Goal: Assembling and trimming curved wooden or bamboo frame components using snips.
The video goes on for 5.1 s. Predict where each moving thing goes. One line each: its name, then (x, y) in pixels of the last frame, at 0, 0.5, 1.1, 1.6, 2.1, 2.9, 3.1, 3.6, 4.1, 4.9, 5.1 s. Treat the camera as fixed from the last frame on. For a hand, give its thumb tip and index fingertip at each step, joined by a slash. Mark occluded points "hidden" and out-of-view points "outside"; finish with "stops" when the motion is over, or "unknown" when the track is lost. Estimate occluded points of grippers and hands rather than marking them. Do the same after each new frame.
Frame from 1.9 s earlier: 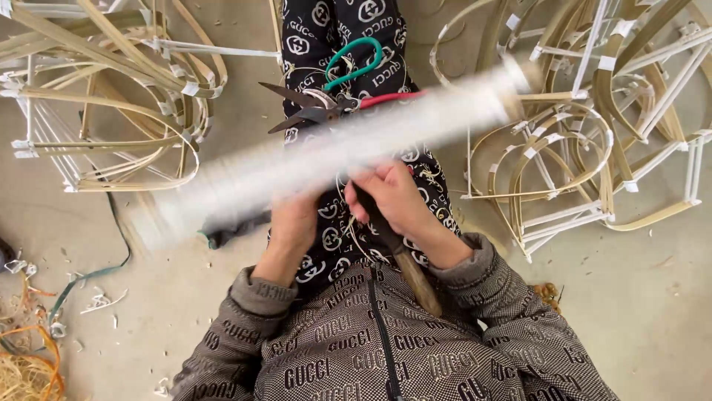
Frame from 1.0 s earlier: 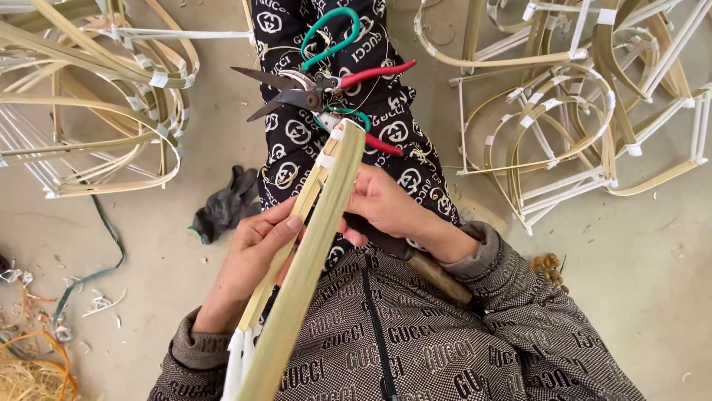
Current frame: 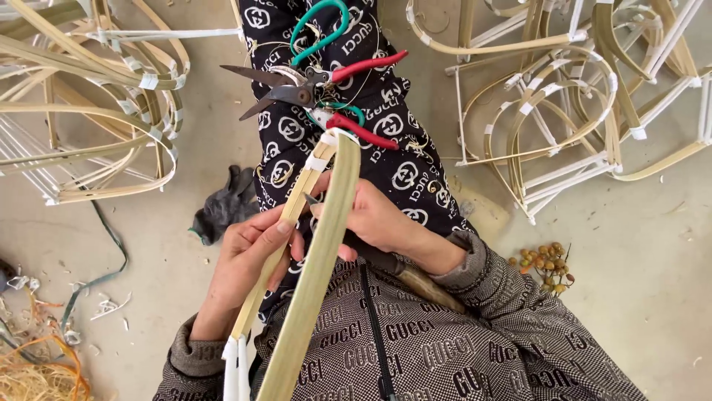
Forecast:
U-shaped bamboo frame with white crossbars: (295, 262) (287, 257) (270, 190) (334, 47) (311, 91) (256, 90) (250, 121) (276, 142) outside hidden hidden
knife with wooden handle: (395, 265) (396, 257) (383, 237) stops
left hand: (284, 223)/(305, 203) (282, 223)/(300, 208) (264, 205)/(285, 194) (247, 239)/(239, 157) (262, 199)/(277, 159) (102, 104)/(61, 40) (135, 87)/(96, 38) (154, 100)/(151, 72) (94, 41)/(63, 18) (65, 45)/outside (246, 114)/(218, 97)
right hand: (315, 206)/(302, 204) (322, 194)/(309, 185) (310, 98)/(290, 22) (323, 99)/(312, 94) (335, 60)/(313, 40) (352, 103)/(347, 71) (338, 165)/(334, 133) (334, 175)/(331, 153) outside (358, 33)/outside (253, 17)/outside

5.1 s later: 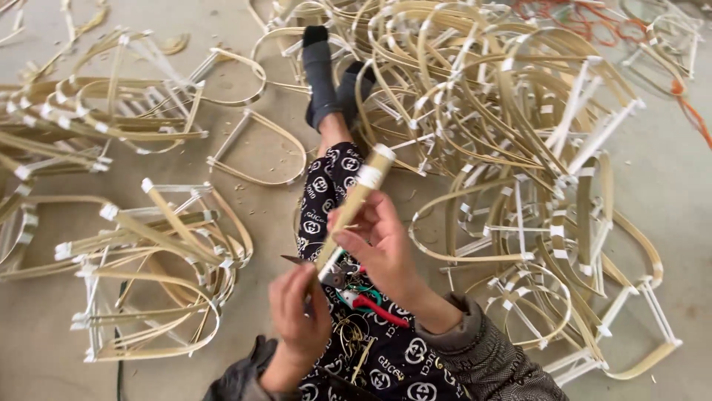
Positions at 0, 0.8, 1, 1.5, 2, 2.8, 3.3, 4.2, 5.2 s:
U-shaped bamboo frame with white crossbars: (347, 217) (360, 240) (363, 247) (363, 245) (370, 253) (366, 253) (363, 251) (313, 185) (368, 184)
left hand: (313, 280)/(306, 267) (336, 275)/(337, 273) (339, 283)/(336, 283) (339, 273)/(342, 277) (353, 291)/(350, 266) (353, 287)/(352, 266) (351, 293)/(345, 266) (230, 202)/(225, 189) (233, 229)/(254, 205)
right hand: (346, 234)/(355, 185) (371, 268)/(368, 258) (368, 276)/(373, 268) (369, 269)/(373, 267) (369, 286)/(366, 264) (366, 284)/(366, 265) (370, 286)/(362, 257) (446, 205)/(440, 187) (364, 280)/(353, 246)

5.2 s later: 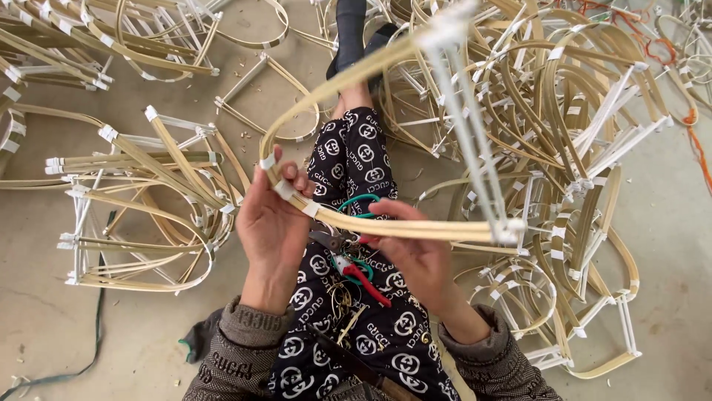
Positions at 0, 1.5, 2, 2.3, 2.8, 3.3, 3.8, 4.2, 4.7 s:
U-shaped bamboo frame with white crossbars: (389, 150) (375, 202) (372, 206) (370, 211) (351, 185) (363, 188) (342, 298) (335, 259) (347, 258)
left hand: (257, 171)/(280, 150) (348, 223)/(347, 210) (351, 229)/(346, 230) (349, 219)/(345, 230) (305, 174)/(311, 182) (226, 248)/(254, 256) (369, 245)/(376, 215) (278, 184)/(277, 154) (296, 299)/(283, 240)
right hand: (388, 240)/(379, 205) (381, 226)/(385, 225) (379, 226)/(382, 228) (378, 223)/(382, 227) (371, 177)/(378, 155) (418, 180)/(393, 177) (350, 265)/(345, 254) (360, 270)/(345, 263) (388, 226)/(375, 222)

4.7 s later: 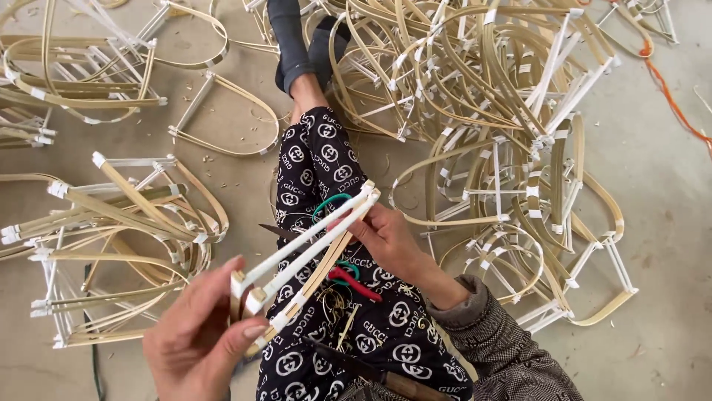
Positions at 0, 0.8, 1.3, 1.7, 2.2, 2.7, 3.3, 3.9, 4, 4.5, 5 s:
U-shaped bamboo frame with white crossbars: (306, 267) (262, 368) (288, 366) (300, 365) (306, 362) (316, 382) (238, 345) (316, 263) (318, 266) (301, 299) (276, 331)
red-handled pruning snips: (339, 273) (312, 240) (309, 248) (374, 230) (333, 283) (344, 296) (349, 285) (316, 279) stops
left hand: (252, 326)/(225, 269) (272, 295)/(277, 278) (282, 310)/(289, 285) (292, 305)/(301, 286) (303, 306)/(313, 286) (317, 319)/(329, 300) (218, 267)/(224, 256) (275, 334)/(258, 282) (281, 336)/(263, 285) (247, 345)/(229, 269) (299, 273)/(313, 253)
right hand: (349, 222)/(337, 220) (327, 283)/(317, 230) (348, 275)/(335, 218) (372, 257)/(376, 216) (366, 303)/(337, 253) (360, 314)/(335, 271) (349, 306)/(347, 272) (346, 238)/(336, 234) (347, 243)/(338, 237) (353, 271)/(342, 270) (313, 301)/(301, 304)

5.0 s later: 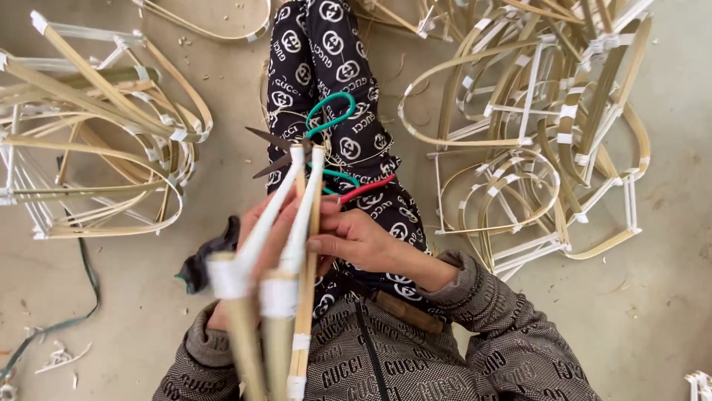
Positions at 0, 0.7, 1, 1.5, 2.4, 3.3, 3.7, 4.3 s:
U-shaped bamboo frame with white crossbars: (278, 273) (273, 303) (311, 317) (324, 324) (327, 333) (329, 332) (342, 301) (342, 253)
knife with wooden handle: (376, 297) (376, 297) (348, 288) (319, 247) (329, 252) (322, 241) hidden hidden
left hand: (306, 213)/(323, 190) (237, 251)/(253, 231) (253, 247)/(269, 222) (271, 251)/(291, 225) (272, 258)/(292, 230) (269, 256)/(293, 237) (289, 250)/(310, 228) (282, 226)/(303, 209)
right hand: (319, 243)/(305, 244) (334, 288)/(327, 262) (341, 288)/(316, 254) (328, 252)/(330, 231) (326, 263)/(316, 244) (333, 255)/(323, 233) (346, 236)/(339, 218) (323, 321)/(309, 310)

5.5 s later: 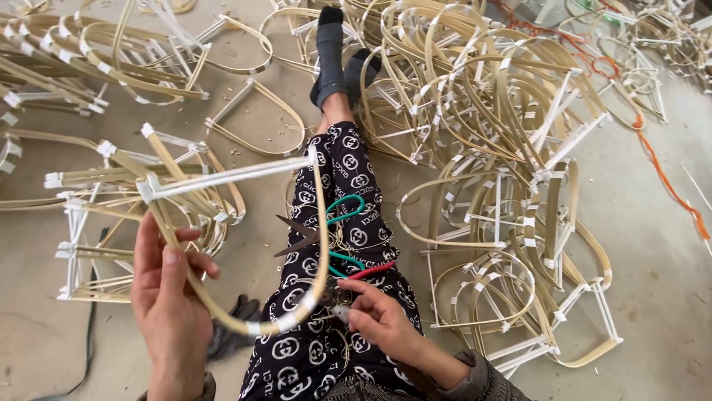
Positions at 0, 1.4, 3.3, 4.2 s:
U-shaped bamboo frame with white crossbars: (245, 239) (218, 213) (502, 133) hidden
U-shaped bamboo frame with white crossbars: (178, 173) (178, 173) hidden (188, 148)
right hand: (351, 318)/(340, 287) (305, 315)/(286, 283) (496, 190)/(480, 168) (351, 282)/(337, 272)

